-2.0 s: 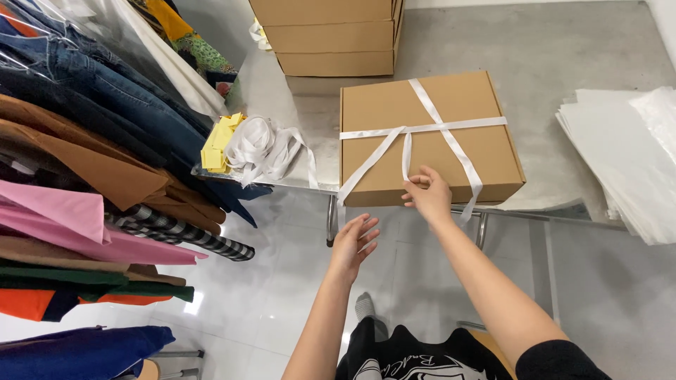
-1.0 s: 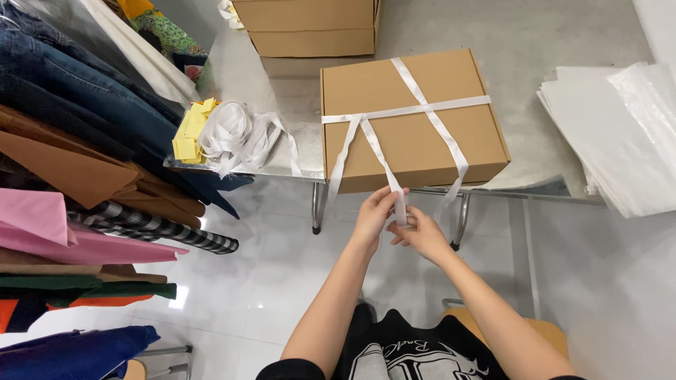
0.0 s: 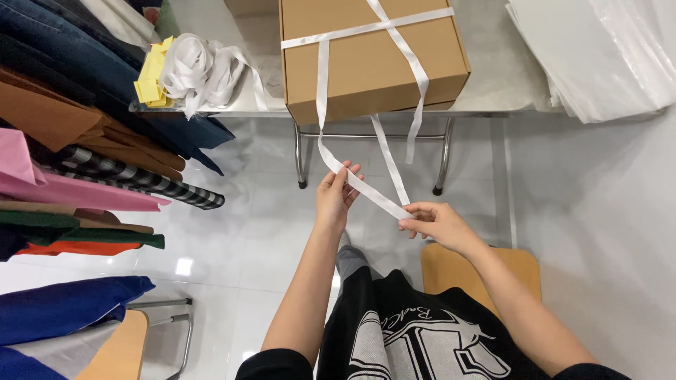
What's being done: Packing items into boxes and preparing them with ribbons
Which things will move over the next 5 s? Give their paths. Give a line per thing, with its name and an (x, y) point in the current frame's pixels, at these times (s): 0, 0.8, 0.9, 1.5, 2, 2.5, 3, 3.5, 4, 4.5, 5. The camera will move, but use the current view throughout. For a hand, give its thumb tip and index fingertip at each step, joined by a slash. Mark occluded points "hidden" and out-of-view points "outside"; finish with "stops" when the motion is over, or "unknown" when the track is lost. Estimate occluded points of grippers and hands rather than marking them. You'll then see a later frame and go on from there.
flat brown cardboard box: (372, 44) (372, 44) (372, 44) (372, 44) (372, 44) (372, 44) (372, 44) (372, 44) (371, 41) (382, 41) (390, 30)
long white ribbon: (359, 185) (403, 209) (408, 210) (395, 110) (380, 18) (365, 19) (350, 2) outside (321, 33) (319, 33) (315, 35)
left hand: (344, 169)/(350, 163) (335, 186)/(344, 181) (339, 183)/(350, 177) (371, 124)/(373, 128) (350, 27)/(359, 21) (342, 13)/(353, 11) outside outside (286, 18)/(273, 15) (307, 27)/(293, 35) (337, 41)/(299, 43)
right hand: (401, 226)/(397, 215) (453, 208)/(460, 208) (448, 201)/(452, 198) (424, 113)/(420, 108) (395, 17)/(393, 13) (368, 9)/(373, 10) outside outside (456, 30)/(461, 21) (453, 60)/(472, 89) (425, 43)/(437, 74)

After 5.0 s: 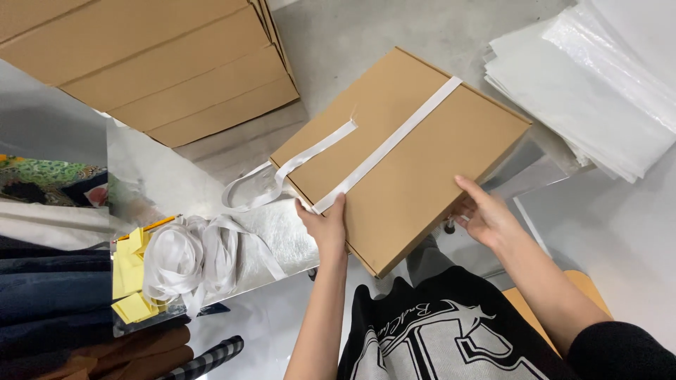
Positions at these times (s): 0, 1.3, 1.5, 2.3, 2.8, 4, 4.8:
flat brown cardboard box: (396, 156) (531, 162) (502, 128) (422, 84) (414, 109) hidden hidden
long white ribbon: (317, 190) (344, 169) (340, 191) (359, 211) (373, 261) outside outside
left hand: (349, 194)/(298, 199) (296, 113)/(299, 108) (266, 151)/(267, 150) (345, 187)/(342, 189) (356, 247)/(355, 245) outside outside
right hand: (453, 171)/(463, 183) (638, 109)/(606, 124) (616, 82)/(583, 93) (494, 71)/(493, 85) (470, 110)/(474, 138) outside outside

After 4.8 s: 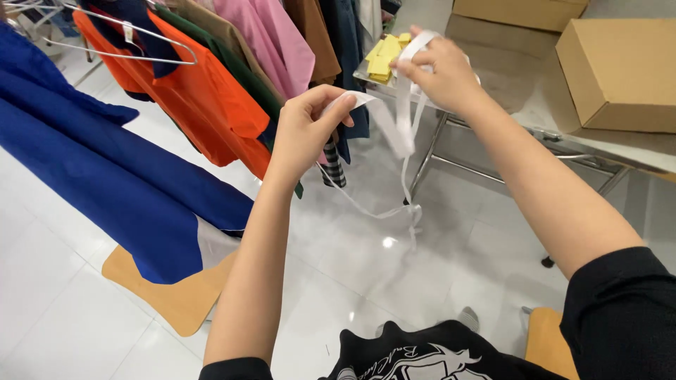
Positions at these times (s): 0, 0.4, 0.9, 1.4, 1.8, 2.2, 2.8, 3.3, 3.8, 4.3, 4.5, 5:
long white ribbon: (401, 132) (367, 99) (367, 97) (362, 148) (353, 168) (347, 139) (343, 155) (353, 145) (361, 152) (416, 151) (398, 180) (400, 184)
left hand: (351, 96)/(356, 107) (322, 100)/(329, 110) (303, 99)/(311, 111) (307, 265)/(305, 269) (312, 220)/(303, 232) (283, 132)/(291, 117) (260, 100)/(261, 92) (320, 200)/(304, 183) (354, 128)/(372, 125) (403, 181)/(409, 188) (405, 155)/(412, 163) (392, 147)/(403, 158)
right hand: (394, 70)/(395, 85) (362, 9)/(400, 40) (372, 49)/(367, 50) (420, 32)/(412, 30) (392, 54)/(383, 62) (382, 71)/(373, 73) (382, 68)/(370, 68) (386, 69)/(380, 61) (364, 109)/(349, 117) (447, 84)/(432, 74) (436, 118)/(403, 141) (402, 163)/(391, 165)

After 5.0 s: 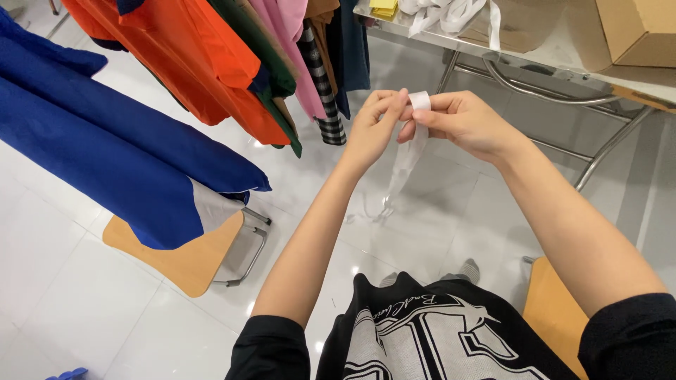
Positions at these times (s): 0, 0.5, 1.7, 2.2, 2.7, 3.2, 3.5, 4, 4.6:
long white ribbon: (412, 137) (420, 119) (424, 115) (430, 116) (448, 123) (465, 103) (479, 86) (468, 82) outside
left hand: (403, 94)/(415, 107) (374, 86)/(432, 103) (434, 67)/(446, 48) (438, 81)/(439, 42) (429, 105)/(472, 114) (464, 128)/(481, 122) (476, 129)/(489, 135) (491, 122)/(496, 110) (564, 49)/(554, 59)
right hand: (415, 112)/(402, 115) (422, 86)/(399, 84) (442, 116)/(411, 141) (433, 155)/(420, 145) (449, 93)/(433, 87) (472, 61)/(452, 55) (482, 50)/(465, 34) (487, 43)/(458, 33) outside

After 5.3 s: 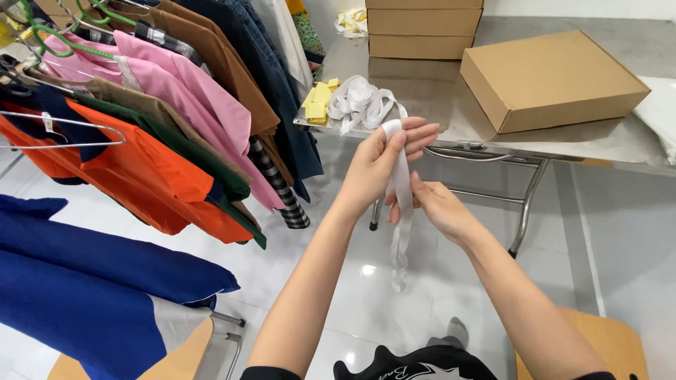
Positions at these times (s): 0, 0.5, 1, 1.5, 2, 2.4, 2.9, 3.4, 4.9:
long white ribbon: (400, 174) (388, 184) (409, 187) (410, 172) (395, 193) (367, 206) (380, 209) (396, 196) (367, 216)
left hand: (402, 132)/(421, 117) (391, 155)/(398, 122) (368, 170)/(409, 175) (417, 200)/(433, 196) (418, 185)/(421, 174) (367, 172)/(365, 159) (347, 187)/(370, 185) (405, 214)/(415, 220) (344, 194)/(352, 188)
right hand: (407, 170)/(384, 201) (390, 215)/(378, 216) (402, 177)/(388, 181) (403, 147)/(385, 141) (410, 183)/(380, 193) (371, 231)/(362, 238) (375, 216)/(362, 210) (389, 176)/(376, 166) (373, 231)/(374, 234)

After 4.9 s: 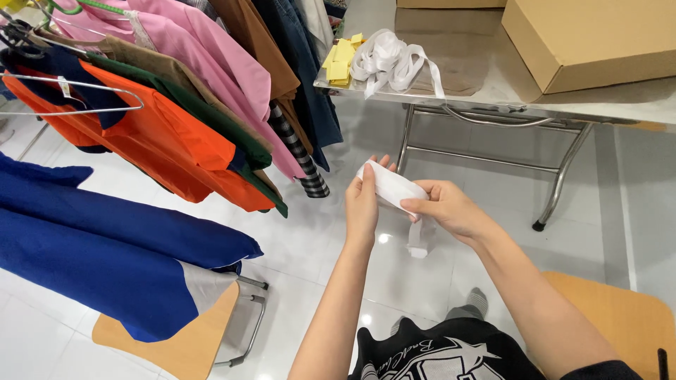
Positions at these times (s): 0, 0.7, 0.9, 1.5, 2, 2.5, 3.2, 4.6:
long white ribbon: (393, 188) (413, 184) (419, 190) (403, 186) (394, 163) (411, 81) (407, 56) (424, 49)
left hand: (369, 164)/(377, 157) (444, 221)/(425, 203) (440, 219)/(433, 213) (419, 193)/(422, 190) (398, 153)/(402, 144) (397, 94)/(401, 91) (403, 75)/(399, 88) (496, 94)/(497, 96)
right hand: (400, 204)/(401, 206) (410, 171)/(398, 162) (430, 160)/(411, 160) (438, 168)/(409, 195) (383, 201)/(381, 188) (419, 112)/(417, 108) (424, 72)/(407, 64) (635, 92)/(618, 103)

